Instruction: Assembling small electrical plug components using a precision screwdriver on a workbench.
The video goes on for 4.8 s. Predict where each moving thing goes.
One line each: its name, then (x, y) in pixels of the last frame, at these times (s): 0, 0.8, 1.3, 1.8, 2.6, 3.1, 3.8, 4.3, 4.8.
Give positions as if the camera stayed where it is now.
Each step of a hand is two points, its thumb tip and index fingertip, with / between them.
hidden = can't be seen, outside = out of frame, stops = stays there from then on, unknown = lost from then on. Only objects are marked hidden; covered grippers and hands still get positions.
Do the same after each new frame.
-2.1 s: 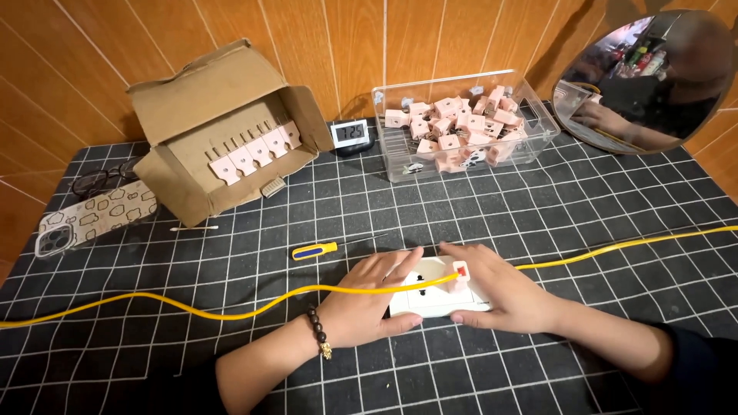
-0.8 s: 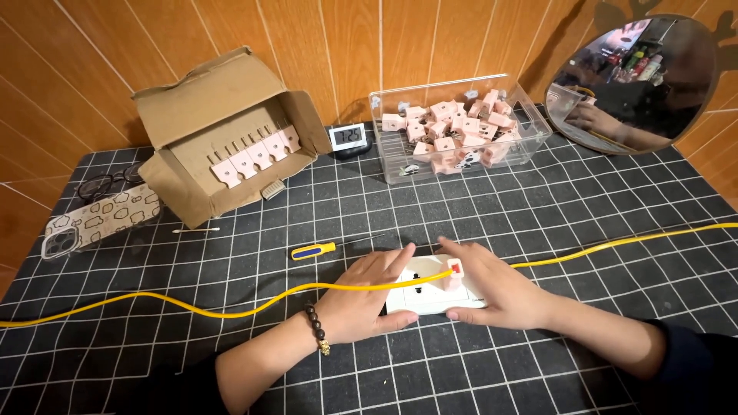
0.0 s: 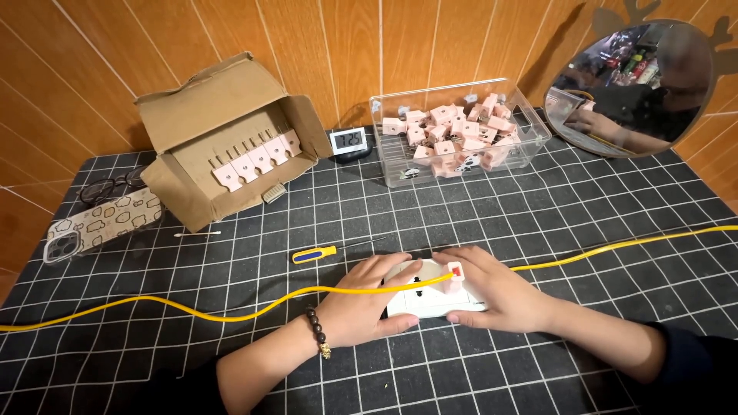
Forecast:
left hand: (415, 321)/(421, 262) (414, 321)/(420, 265) (415, 321)/(420, 264) (415, 321)/(420, 264) (416, 321)/(418, 255) (415, 321)/(419, 263) (415, 321)/(417, 255) (415, 321)/(421, 266) (450, 335)/(465, 295)
right hand: (448, 320)/(436, 257) (449, 320)/(438, 253) (449, 319)/(437, 253) (449, 320)/(437, 253) (449, 319)/(439, 249) (449, 318)/(443, 242) stops

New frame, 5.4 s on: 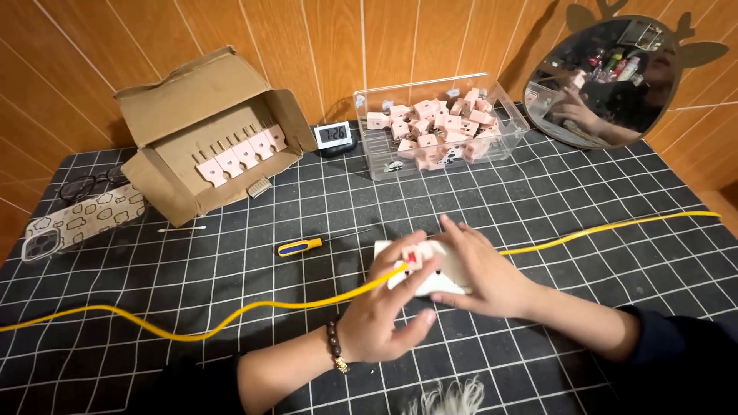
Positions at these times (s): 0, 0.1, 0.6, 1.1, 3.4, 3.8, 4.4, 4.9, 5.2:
pink plug with yellow cord: (415, 257) (405, 247) (398, 235) (405, 229) (416, 246) stops
white power socket with yellow cord: (431, 266) (431, 254) (460, 206) stops
yellow and blue screwdriver: (310, 244) (310, 244) (310, 244) (310, 244) (310, 244) (310, 244) (324, 237) (339, 213) (373, 249)
left hand: (433, 310)/(435, 259) (428, 299)/(426, 249) (420, 288)/(412, 229) (419, 284)/(420, 227) unknown
right hand: (432, 301)/(442, 218) (433, 288)/(450, 207) (451, 240)/(479, 182) (442, 235)/(418, 261) (424, 231)/(404, 228) (425, 230)/(404, 226) (425, 234)/(405, 228) (430, 232)/(405, 219) (428, 233)/(404, 222)

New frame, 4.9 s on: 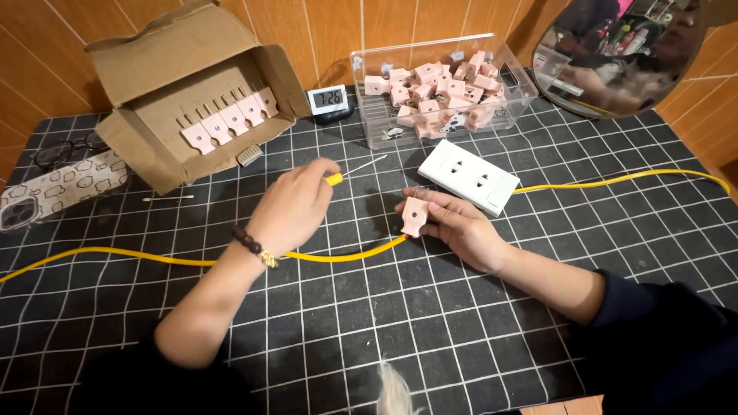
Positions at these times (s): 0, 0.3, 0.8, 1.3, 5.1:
yellow and blue screwdriver: (333, 180) (370, 218) (359, 224) (367, 219) (329, 226)
left hand: (323, 192)/(340, 179) (366, 228)/(373, 203) (357, 234)/(368, 230) (371, 236)/(385, 218) (288, 366)/(287, 337)

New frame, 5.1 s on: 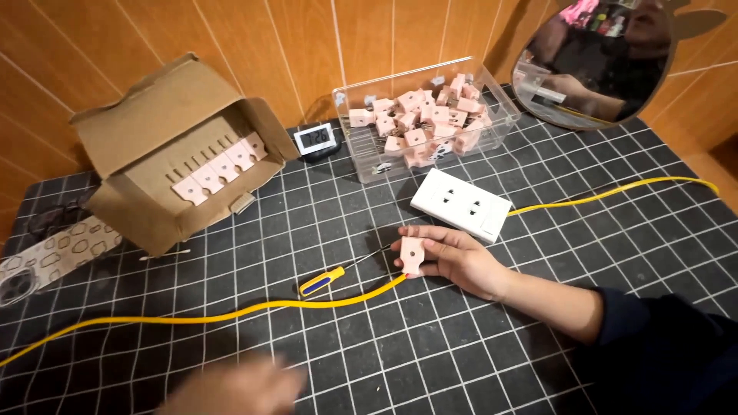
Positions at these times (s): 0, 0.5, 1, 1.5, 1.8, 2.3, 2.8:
pink plug with yellow cord: (412, 255) (417, 245) (414, 247) (416, 244) (415, 242) (416, 238) (414, 245)
yellow and blue screwdriver: (331, 276) (349, 245) (354, 273) (356, 263) (363, 261) (353, 253) (349, 248)
left hand: outside/(300, 395) (340, 268)/(356, 239) (357, 280)/(368, 270) (351, 263)/(366, 257) (371, 267)/(373, 264) (358, 264)/(364, 246) (345, 253)/(357, 239)
right hand: (425, 243)/(398, 232) (430, 234)/(404, 223) (429, 237)/(403, 220) (427, 237)/(401, 220) (424, 238)/(401, 223) (421, 239)/(409, 218) (417, 243)/(408, 221)

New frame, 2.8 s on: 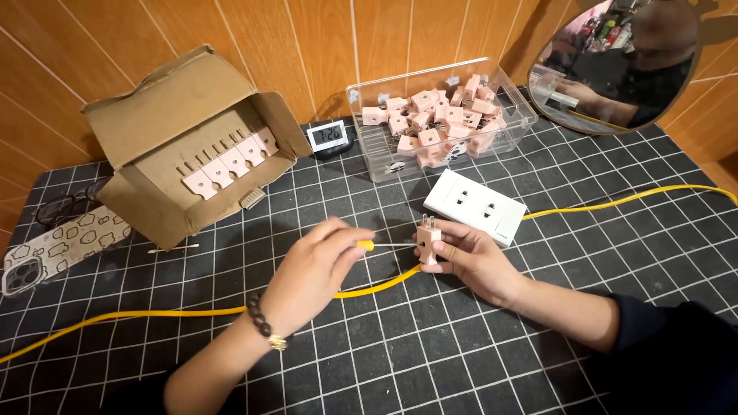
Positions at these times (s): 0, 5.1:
yellow and blue screwdriver: (364, 246) (331, 242)

